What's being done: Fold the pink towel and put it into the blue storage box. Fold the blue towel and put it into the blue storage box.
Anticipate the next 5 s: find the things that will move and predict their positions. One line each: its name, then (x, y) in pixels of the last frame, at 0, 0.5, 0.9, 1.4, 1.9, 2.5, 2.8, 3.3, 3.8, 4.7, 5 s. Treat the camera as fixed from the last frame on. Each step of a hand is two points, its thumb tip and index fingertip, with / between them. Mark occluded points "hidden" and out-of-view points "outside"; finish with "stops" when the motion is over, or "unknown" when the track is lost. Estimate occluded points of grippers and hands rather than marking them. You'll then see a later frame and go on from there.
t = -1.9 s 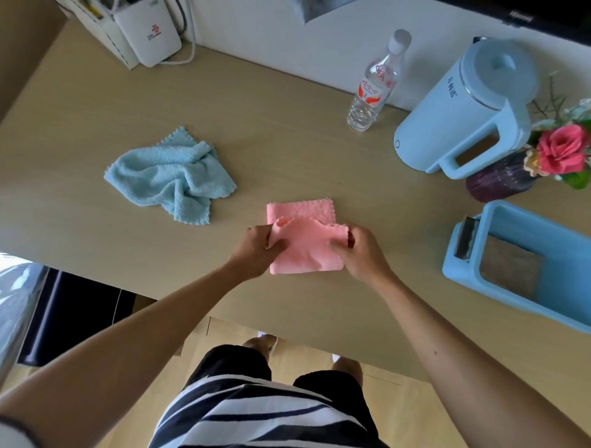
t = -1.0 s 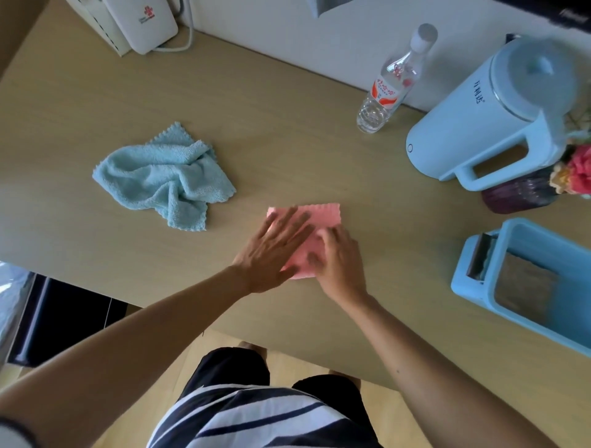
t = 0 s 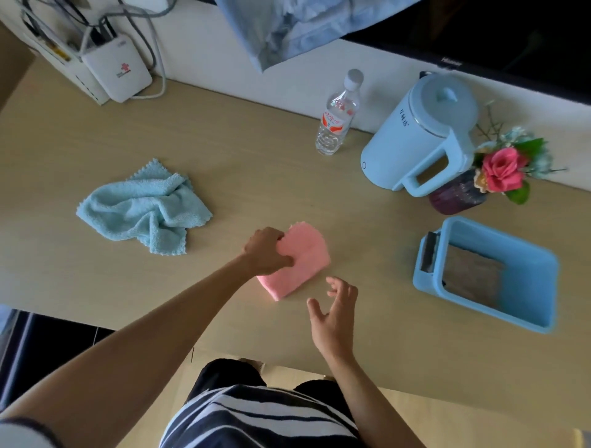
pink towel: (295, 260) (401, 250) (480, 261) (454, 268) (443, 273) (461, 268) (478, 271) stops
light blue towel: (148, 208) (148, 208) (148, 208) (148, 208) (148, 208) (148, 208) (148, 208) (148, 208) (148, 208) (256, 262) (274, 230)
left hand: (293, 262)/(286, 251) (422, 249)/(416, 223) (504, 269)/(511, 228) (478, 287)/(476, 255) (461, 294)/(460, 257) (496, 292)/(487, 264) (444, 250)/(432, 229) (255, 240)/(244, 226) (195, 260)/(179, 246) (240, 226)/(236, 224) (227, 185)/(225, 185)
right hand: (310, 299)/(327, 280) (449, 286)/(465, 273) (542, 294)/(546, 262) (516, 288)/(517, 254) (497, 290)/(493, 280) (496, 277)/(504, 260) (471, 251)/(484, 232) (320, 248)/(331, 220) (281, 261)/(286, 236) (254, 283)/(255, 274) (306, 255)/(323, 247)

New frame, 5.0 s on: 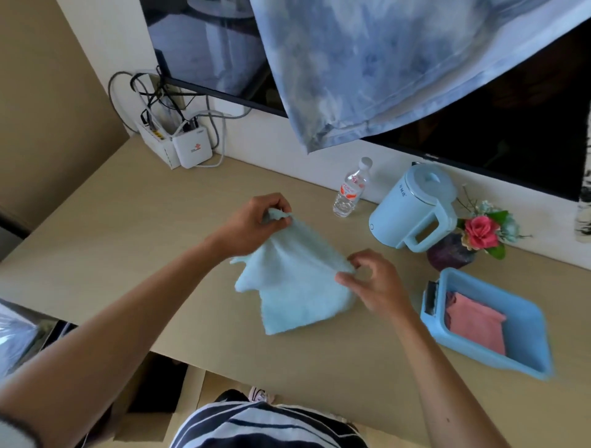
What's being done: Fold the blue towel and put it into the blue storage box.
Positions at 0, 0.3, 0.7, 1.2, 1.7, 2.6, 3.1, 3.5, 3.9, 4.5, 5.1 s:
light blue towel: (295, 275) (323, 235) (307, 293) (300, 325) (300, 319) (301, 314) (300, 328) (301, 323) (308, 327) (307, 319) (309, 323)
left hand: (286, 219)/(284, 219) (280, 184)/(285, 186) (258, 304)/(263, 303) (259, 309)/(257, 313) (267, 279)/(267, 284) (297, 321)/(298, 290) (286, 320)/(305, 311) (274, 370)/(285, 346) (293, 354)/(285, 350) (298, 300)/(293, 305) (309, 317)/(318, 287)
right hand: (335, 278)/(347, 274) (382, 241)/(396, 243) (342, 338)/(341, 332) (343, 347)/(350, 354) (355, 308)/(357, 308) (325, 342)/(328, 316) (310, 376)/(300, 342) (319, 365)/(310, 356) (313, 345)/(320, 352) (337, 310)/(339, 313) (323, 313)/(334, 292)

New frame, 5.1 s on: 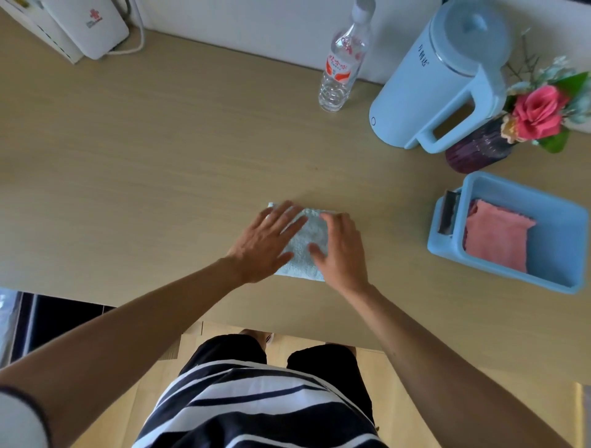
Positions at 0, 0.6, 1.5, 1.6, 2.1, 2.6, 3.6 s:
light blue towel: (303, 243) (303, 246) (488, 188) (520, 195) (590, 237) (519, 235) (498, 236)
left hand: (295, 251)/(302, 214) (293, 235)/(298, 207) (484, 179)/(476, 152) (521, 175)/(507, 155) (577, 219)/outside (502, 251)/(500, 211) (490, 252)/(486, 217)
right hand: (311, 244)/(323, 218) (311, 274)/(324, 239) (505, 218)/(547, 201) (546, 225)/outside outside (544, 255)/(542, 229) (520, 248)/(514, 223)

